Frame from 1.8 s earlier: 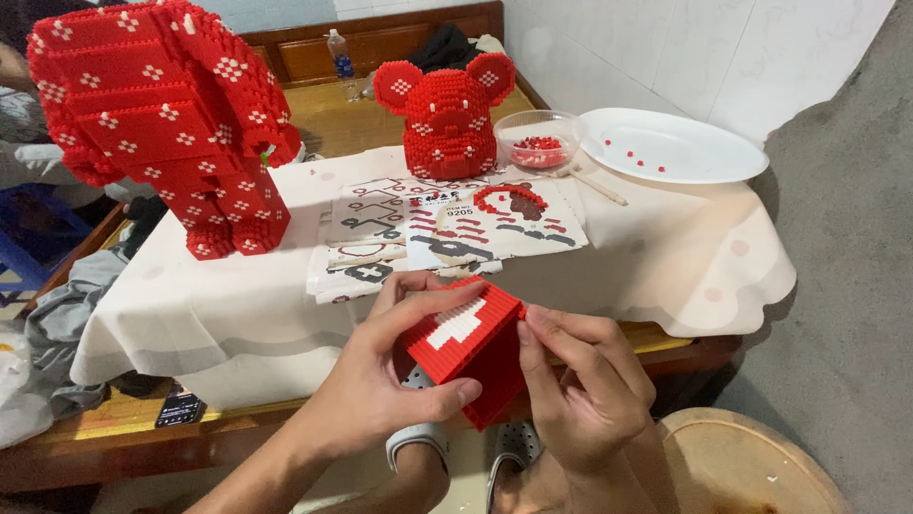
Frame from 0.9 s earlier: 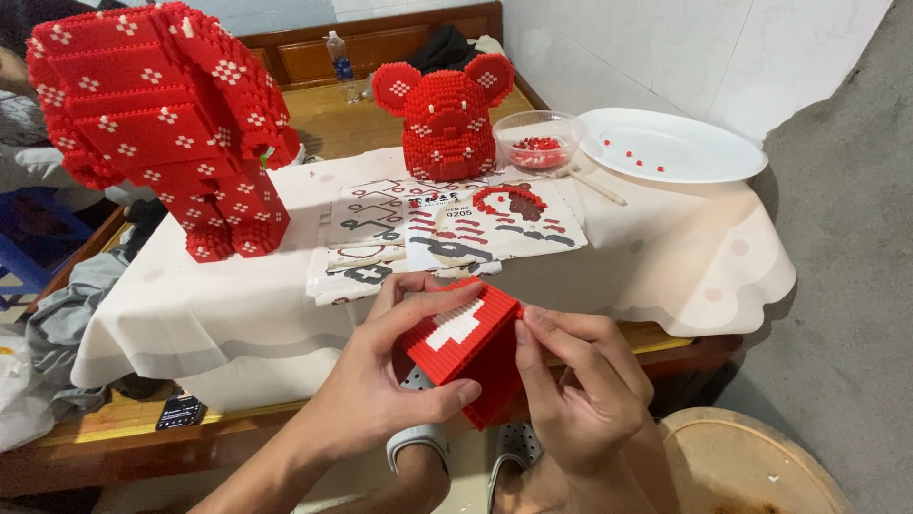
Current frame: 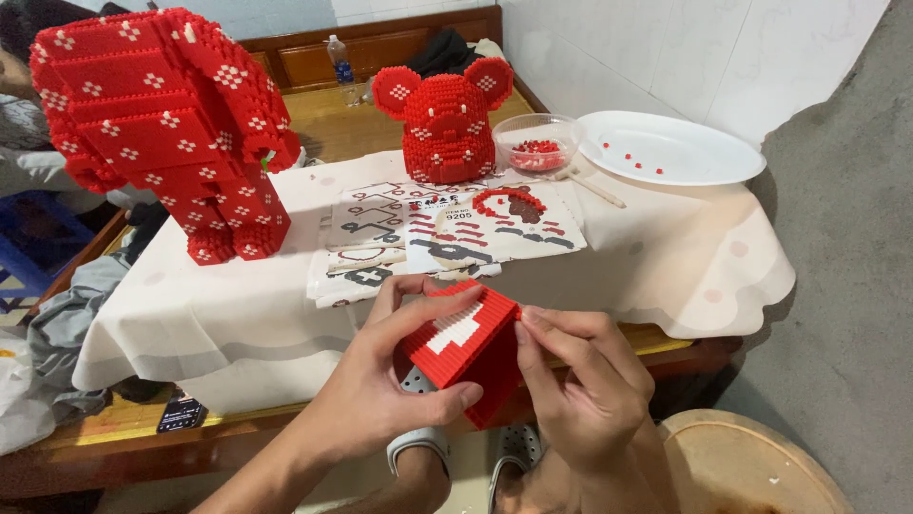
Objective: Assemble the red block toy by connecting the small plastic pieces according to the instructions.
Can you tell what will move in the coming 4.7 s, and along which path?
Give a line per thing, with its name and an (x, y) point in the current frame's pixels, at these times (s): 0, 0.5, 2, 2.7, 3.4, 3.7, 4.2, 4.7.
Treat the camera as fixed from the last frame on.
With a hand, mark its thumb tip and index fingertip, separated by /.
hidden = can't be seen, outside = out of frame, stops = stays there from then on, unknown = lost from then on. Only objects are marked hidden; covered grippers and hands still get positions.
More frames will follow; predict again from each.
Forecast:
hollow red block box with white pattern: (469, 350) (468, 347) (537, 427) (542, 445) (543, 443) (542, 440) (541, 433) (546, 405)
small red brick: (518, 313) (517, 311) (550, 400) (549, 408) (548, 404) (550, 403) hidden hidden
left hand: (470, 394)/(477, 296) (473, 396)/(478, 297) (521, 489)/(529, 367) (542, 500)/(542, 376) (539, 492)/(545, 375) (540, 485)/(554, 375) (534, 466)/(561, 364) (534, 458)/(539, 367)
right hand: (526, 321)/(531, 318) (524, 322)/(528, 319) (563, 412)/(560, 395) (602, 425)/(564, 409) (594, 417)/(560, 411) (586, 409)/(558, 414) (593, 410)/(563, 396) (608, 423)/(600, 363)

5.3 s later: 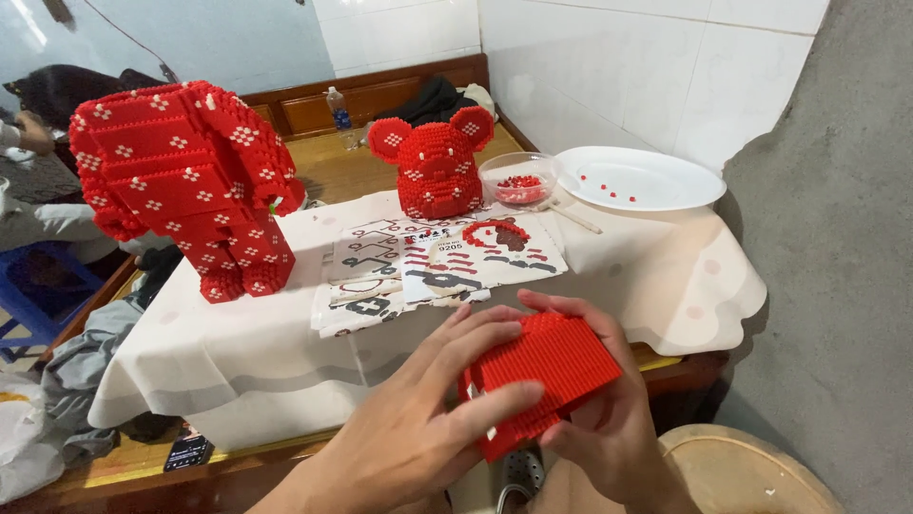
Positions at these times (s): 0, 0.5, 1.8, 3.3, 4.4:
hollow red block box with white pattern: (539, 380) (541, 386) (559, 406) (515, 367) (437, 386)
left hand: (517, 421)/(537, 386) (510, 415)/(527, 371) (529, 479)/(526, 360) (480, 397)/(477, 294) (407, 377)/(428, 369)
right hand: (552, 433)/(552, 306) (546, 441)/(555, 312) (584, 489)/(598, 346) (591, 322)/(527, 301) (467, 215)/(458, 219)

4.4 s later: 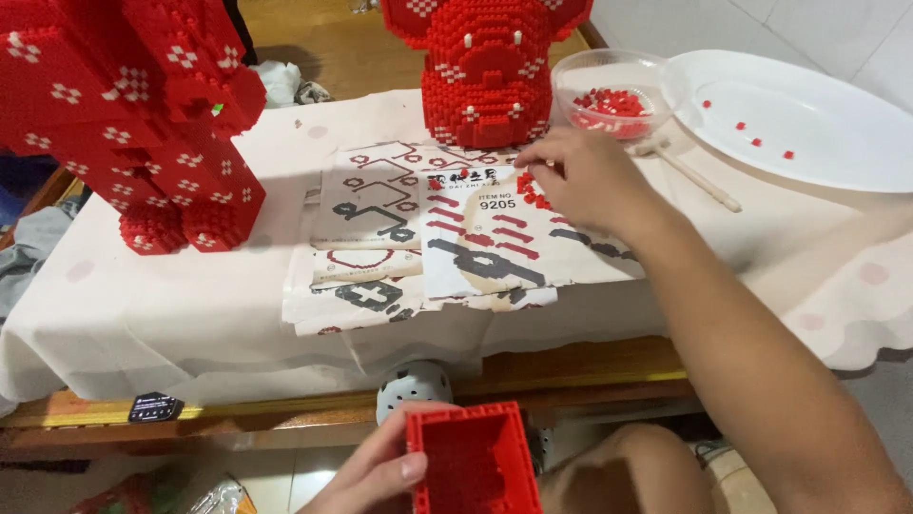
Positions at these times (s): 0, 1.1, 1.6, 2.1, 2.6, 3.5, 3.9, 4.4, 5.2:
hollow red block box with white pattern: (471, 461) outside outside outside outside outside outside outside (477, 462)
small red brick: hidden hidden outside outside outside outside outside (507, 489) hidden
left hand: (426, 453)/(456, 417) outside/(486, 432) outside/(548, 461) outside/(533, 476) outside/(534, 476) outside/(540, 487) outside/(537, 485) outside/(522, 465) (420, 473)/(452, 398)
right hand: (535, 164)/(517, 164) (447, 212)/(435, 211) outside outside outside outside outside outside/(520, 501) (529, 193)/(529, 193)

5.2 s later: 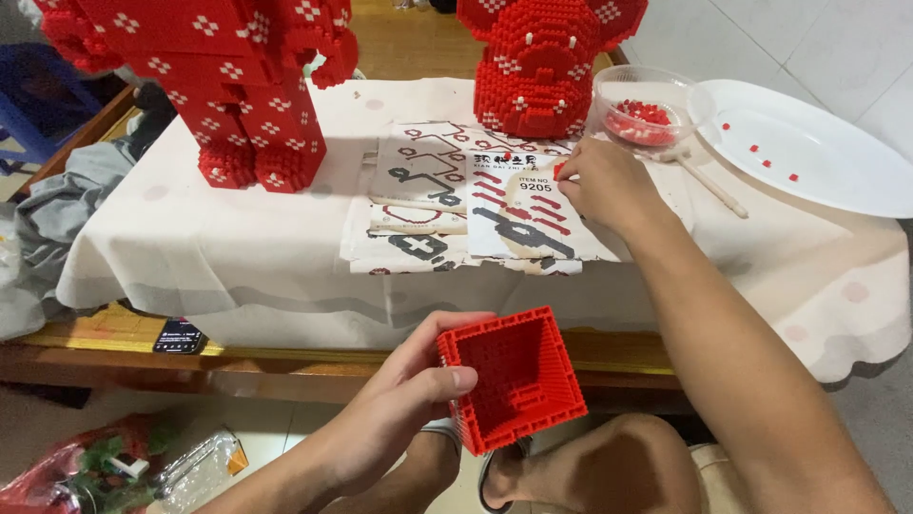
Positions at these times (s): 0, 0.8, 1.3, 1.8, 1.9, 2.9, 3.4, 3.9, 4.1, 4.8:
hollow red block box with white pattern: (512, 378) (534, 414) (539, 424) (542, 426) (543, 427) (546, 426) (547, 429) stops
small red brick: (558, 171) (553, 343) (540, 358) (541, 360) (541, 360) (545, 358) (546, 361) (550, 364) stops
left hand: (468, 377)/(492, 330) (489, 403)/(517, 350) (496, 414)/(525, 354) (497, 415)/(526, 356) (498, 415)/(527, 356) (506, 417)/(529, 358) (506, 420)/(529, 360) (509, 423)/(532, 360) stops
right hand: (561, 183)/(560, 184) (581, 368)/(561, 349) (571, 378)/(548, 366) (577, 380)/(550, 369) (576, 379)/(552, 367) (583, 377)/(559, 368) (585, 379)/(561, 369) stops

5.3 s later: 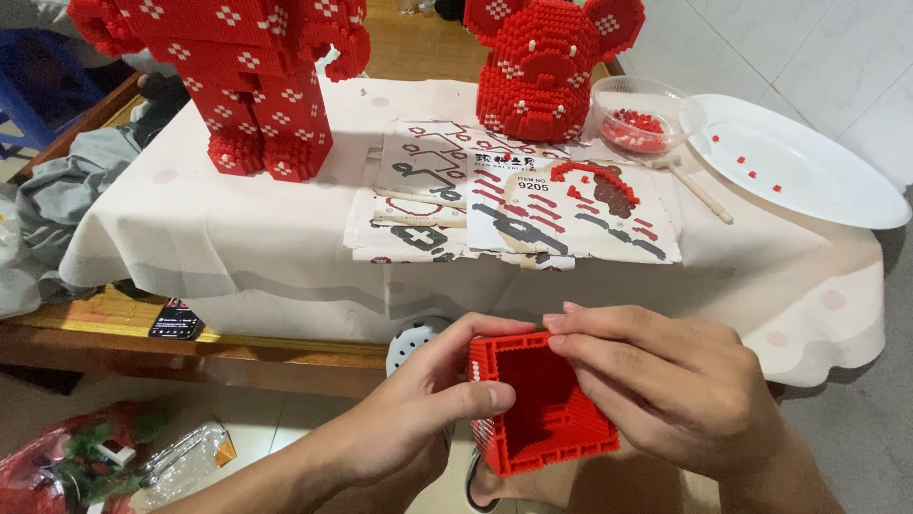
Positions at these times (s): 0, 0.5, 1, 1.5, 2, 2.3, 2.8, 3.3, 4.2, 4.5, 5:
hollow red block box with white pattern: (542, 401) (534, 406) (526, 386) (509, 366) (514, 371) (496, 348) (522, 408) outside outside outside outside
curved red block strip: (592, 168) (592, 168) (592, 168) (591, 165) (626, 167) (672, 201) (773, 468) outside outside outside outside
left hand: (509, 393)/(528, 339) (512, 393)/(528, 349) (495, 380)/(515, 333) (475, 352)/(497, 316) (480, 355)/(500, 315) (462, 335)/(478, 294) (486, 396)/(509, 326) outside outside outside outside
right hand: (582, 355)/(557, 341) (572, 365)/(554, 350) (581, 327)/(559, 312) (630, 190)/(635, 199) (682, 145)/(672, 164) (777, 169)/(750, 186) outside outside outside outside outside

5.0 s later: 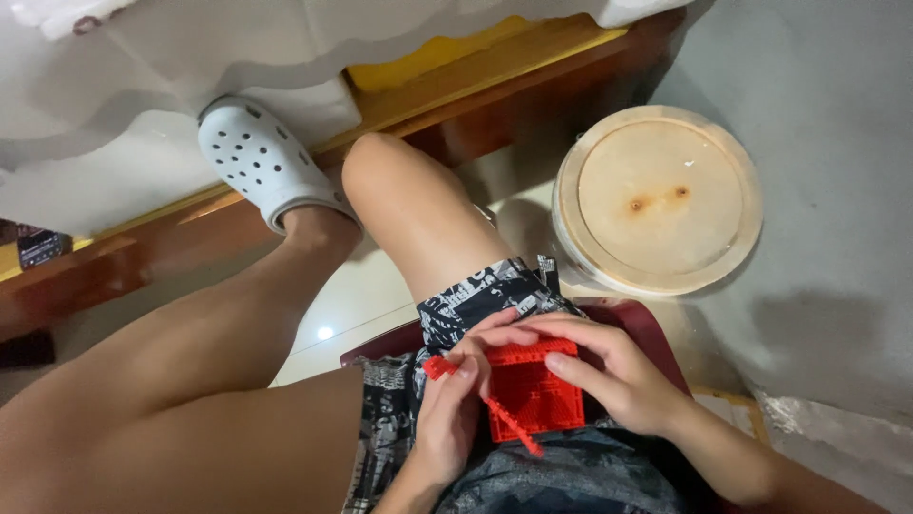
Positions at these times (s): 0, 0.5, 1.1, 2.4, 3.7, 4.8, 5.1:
hollow red block box with white pattern: (535, 388) (527, 399) (522, 379) (528, 387) (524, 379) (512, 376) (513, 378)
curved red block strip: (492, 404) (444, 416) (458, 395) (450, 367) (456, 379) (431, 354) (427, 360)
small red brick: hidden hidden hidden hidden (601, 289) (567, 371) (576, 375)
left hand: (473, 360)/(483, 401) (444, 367)/(454, 416) (458, 349)/(500, 340) (510, 353)/(465, 383) (494, 353)/(456, 383) (489, 341)/(449, 373) (486, 344)/(447, 373)
right hand: (549, 357)/(519, 327) (540, 394)/(523, 351) (530, 349)/(523, 330) (526, 355)/(520, 343) (598, 302)/(591, 286) (572, 380)/(556, 366) (581, 388)/(565, 370)

